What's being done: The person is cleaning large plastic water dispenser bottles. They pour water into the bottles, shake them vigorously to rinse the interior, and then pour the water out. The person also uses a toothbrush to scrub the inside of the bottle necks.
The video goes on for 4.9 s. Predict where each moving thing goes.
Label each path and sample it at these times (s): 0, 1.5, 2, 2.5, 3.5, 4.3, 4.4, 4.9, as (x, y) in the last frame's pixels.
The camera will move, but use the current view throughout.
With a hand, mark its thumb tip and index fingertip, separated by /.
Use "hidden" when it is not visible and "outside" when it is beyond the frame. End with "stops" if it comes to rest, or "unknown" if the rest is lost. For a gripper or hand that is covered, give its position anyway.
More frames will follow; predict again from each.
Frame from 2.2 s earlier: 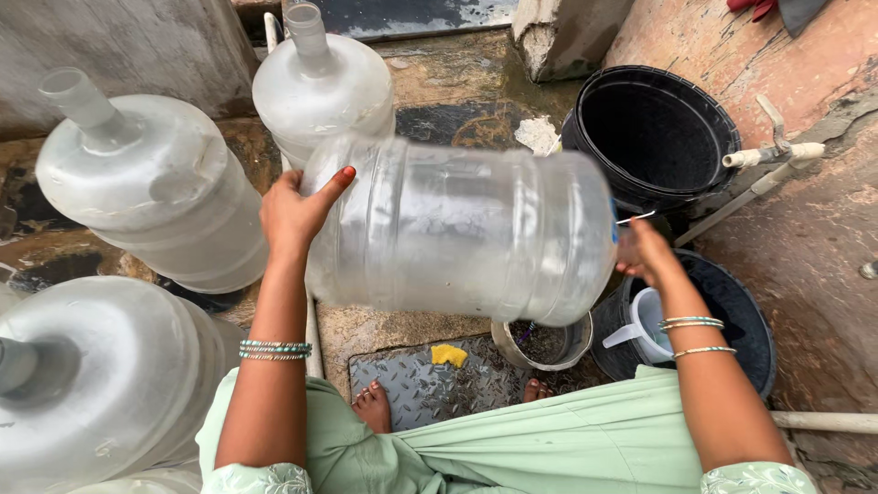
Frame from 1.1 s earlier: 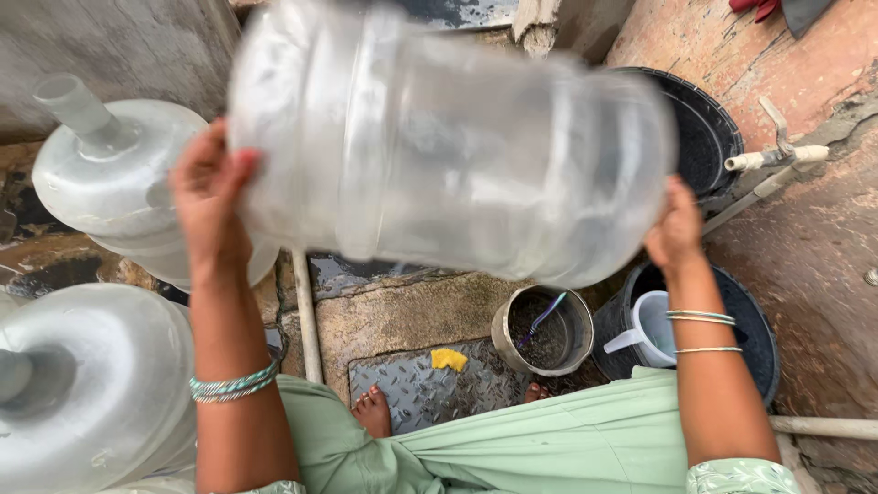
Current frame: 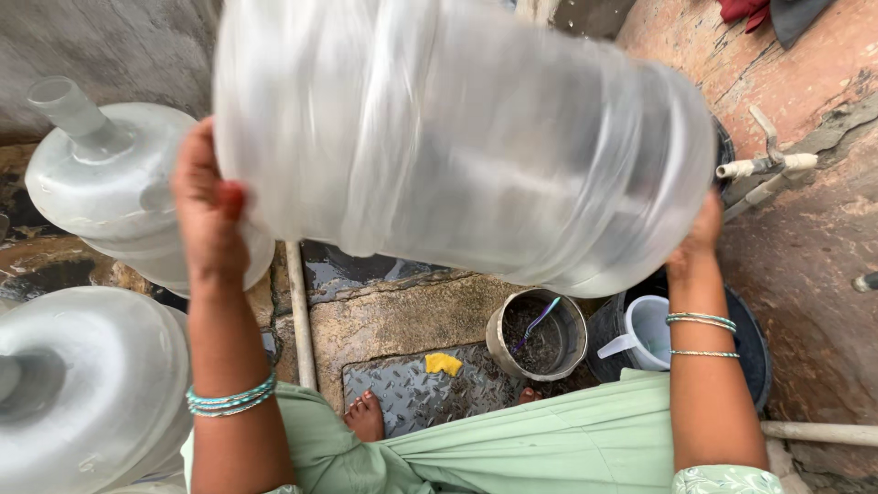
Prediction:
large clear water bottle with blue lettering: (466, 144) (584, 88) (625, 120) (669, 109) (619, 154) (643, 121) (641, 127) (656, 145)
right hand: (701, 180)/(673, 164) (527, 200)/(509, 186) (537, 226)/(523, 212) (562, 208)/(550, 193) (594, 231)/(581, 213) (604, 241)/(587, 223) (599, 256)/(583, 239) (594, 250)/(577, 233)

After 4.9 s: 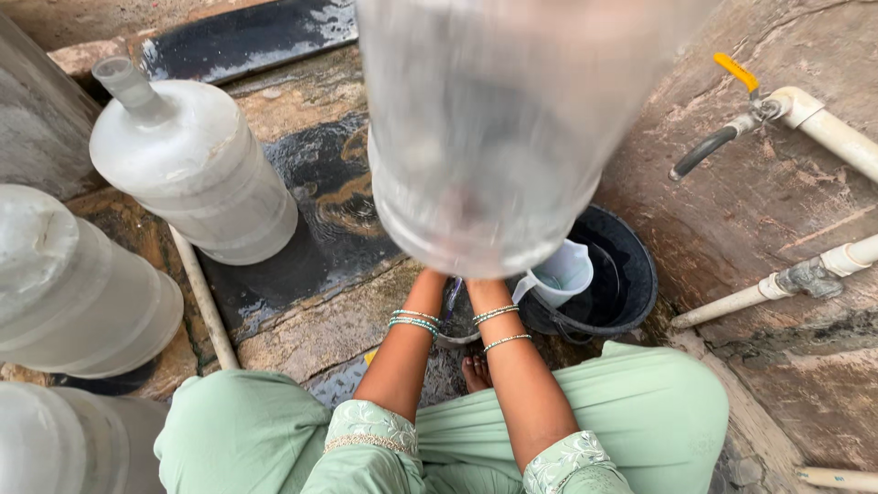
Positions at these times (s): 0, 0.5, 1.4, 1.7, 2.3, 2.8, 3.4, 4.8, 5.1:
large clear water bottle with blue lettering: (501, 103) (500, 58) (379, 116) (287, 129) (364, 182) (320, 224) (329, 246) (310, 249) (307, 248)
translucent white plastic mug: (561, 272) (561, 272) (561, 272) (560, 272) (564, 252) (554, 278) (577, 243) (274, 145) (278, 126)
left hand: (484, 219)/(472, 208) (488, 204)/(471, 190) (476, 211)/(473, 201) (477, 196)/(482, 187) (376, 115)/(432, 99) (306, 166)/(358, 147) (286, 172)/(357, 196) (264, 166)/(279, 166) (261, 166)/(290, 176)
right hand: (487, 212)/(469, 202) (490, 200)/(472, 191) (481, 212)/(463, 204) (473, 252)/(486, 239) (583, 235)/(592, 240) (581, 271)/(576, 278) (586, 215)/(607, 214) (308, 158)/(320, 137) (315, 153)/(325, 128)

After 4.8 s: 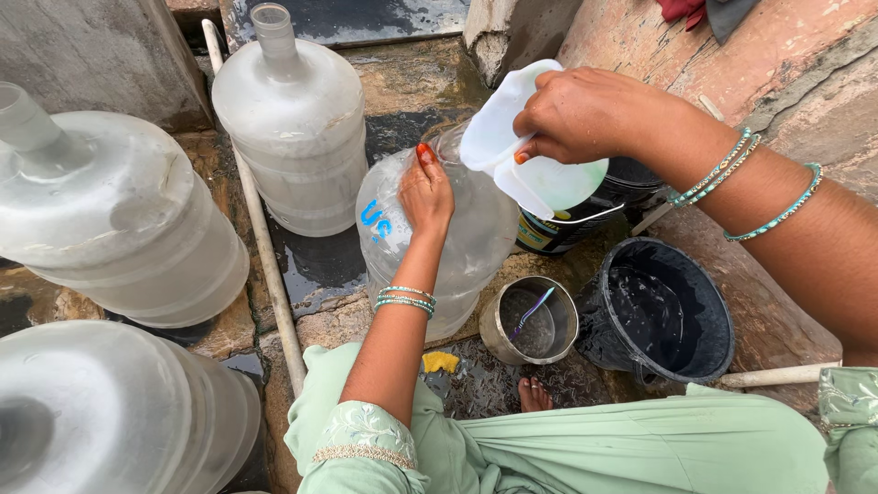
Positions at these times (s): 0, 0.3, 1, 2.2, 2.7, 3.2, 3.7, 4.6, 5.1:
large clear water bottle with blue lettering: (439, 240) (438, 239) (443, 240) (444, 228) (491, 102) (567, 118) (420, 254) (455, 234) (476, 224)
translucent white plastic mug: (535, 144) (547, 127) (548, 133) (659, 316) stops
left hand: (425, 151)/(425, 153) (424, 151)/(434, 165) (475, 199)/(411, 164) (315, 235)/(309, 249) (248, 201)/(277, 164) (322, 162)/(310, 122) (332, 169)/(266, 182) (325, 162)/(299, 178) (316, 153)/(327, 186)
right hand: (524, 159)/(535, 142) (530, 156)/(542, 133) (538, 169)/(551, 159) (467, 167)/(491, 129) outside outside/(845, 59) (573, 243)/(549, 286) (622, 212)/(601, 233) (635, 215)/(606, 230)

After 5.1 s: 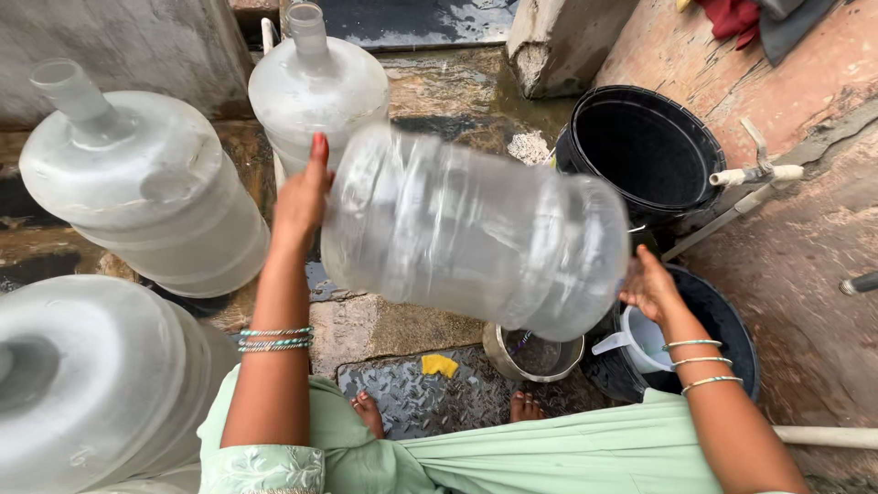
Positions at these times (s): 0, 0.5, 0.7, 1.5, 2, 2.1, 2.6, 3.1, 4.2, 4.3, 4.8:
large clear water bottle with blue lettering: (473, 233) (498, 146) (473, 172) (491, 166) (463, 226) (472, 156) (455, 227) (478, 131) (462, 157) (448, 201) (483, 123)
left hand: (316, 144)/(330, 179) (143, 122)/(246, 117) (263, 129)/(283, 120) (260, 145)/(273, 115) (318, 143)/(308, 164) (234, 111)/(264, 115) (307, 156)/(307, 174) (161, 142)/(232, 136) (253, 130)/(279, 120) (296, 137)/(285, 138) (145, 121)/(213, 126)
right hand: (640, 243)/(609, 255) (697, 224)/(670, 207) (645, 229)/(625, 223) (675, 218)/(648, 207) (632, 231)/(606, 243) (699, 208)/(671, 198) (617, 244)/(590, 260) (713, 209)/(678, 187) (655, 215)/(627, 207) (619, 231)/(593, 241) (715, 202)/(693, 192)

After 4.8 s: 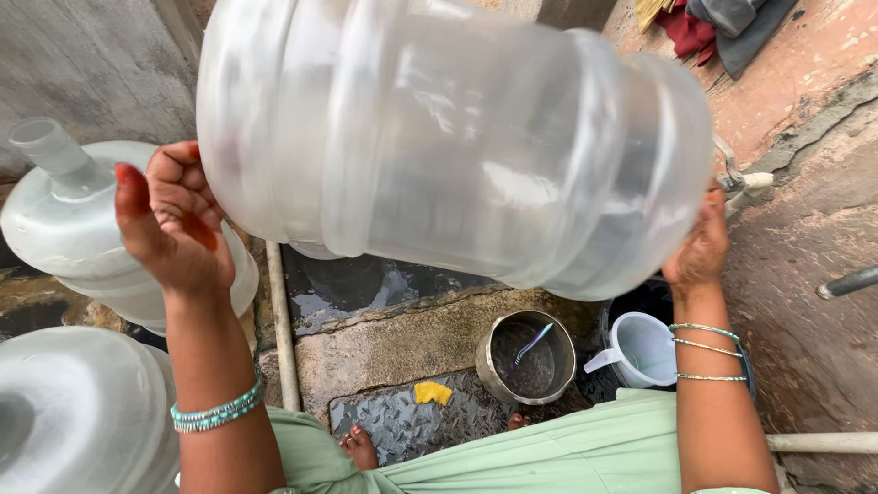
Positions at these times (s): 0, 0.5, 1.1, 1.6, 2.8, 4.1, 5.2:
large clear water bottle with blue lettering: (460, 144) (472, 272) (452, 162) (445, 250) (568, 97) (525, 86) (627, 120)
left hand: (128, 176)/(196, 172) (349, 215)/(327, 235) (302, 215)/(235, 151) (328, 217)/(296, 221) (274, 22)/outside (483, 202)/(495, 193) (558, 275)/(563, 268)
right hand: (709, 200)/(685, 192) (629, 243)/(609, 271) (683, 200)/(650, 188) (627, 228)/(607, 245) (629, 198)/(616, 187) (492, 197)/(504, 185) (579, 211)/(590, 194)

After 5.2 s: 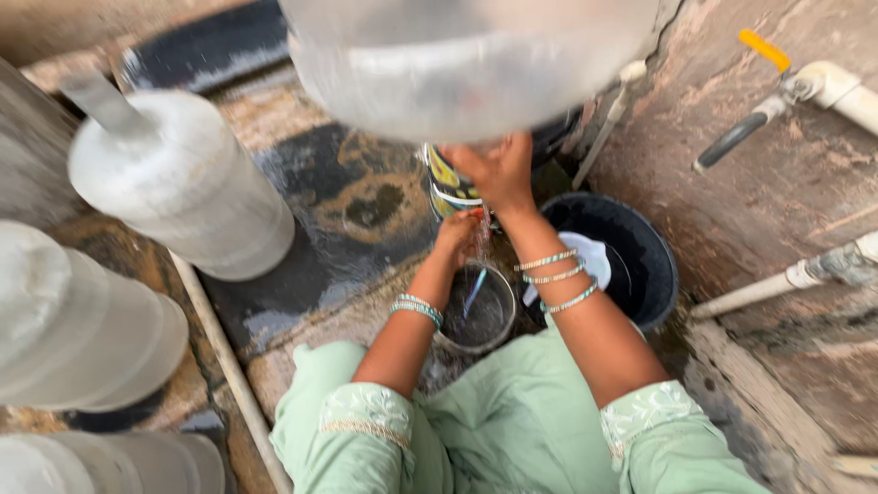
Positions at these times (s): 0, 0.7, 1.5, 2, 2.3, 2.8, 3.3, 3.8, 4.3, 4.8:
large clear water bottle with blue lettering: (473, 48) (470, 15) (502, 25) (453, 16) (400, 28) (493, 23) (368, 24) (353, 72) (266, 117) (490, 55)
left hand: (480, 219)/(485, 210) (428, 175)/(444, 169) (439, 181)/(460, 176) (427, 182)/(456, 177) (416, 181)/(438, 174) (386, 178)/(405, 170) (221, 164)/(260, 156) (89, 191)/(152, 115) (75, 189)/(137, 133) (115, 182)/(195, 92)
right hand: (457, 158)/(466, 136) (436, 168)/(457, 157) (467, 153)/(482, 140) (458, 142)/(476, 125) (424, 168)/(443, 148) (401, 158)/(429, 142) (395, 182)/(424, 135) (374, 213)/(391, 161) (378, 210)/(391, 157) (407, 174)/(417, 131)

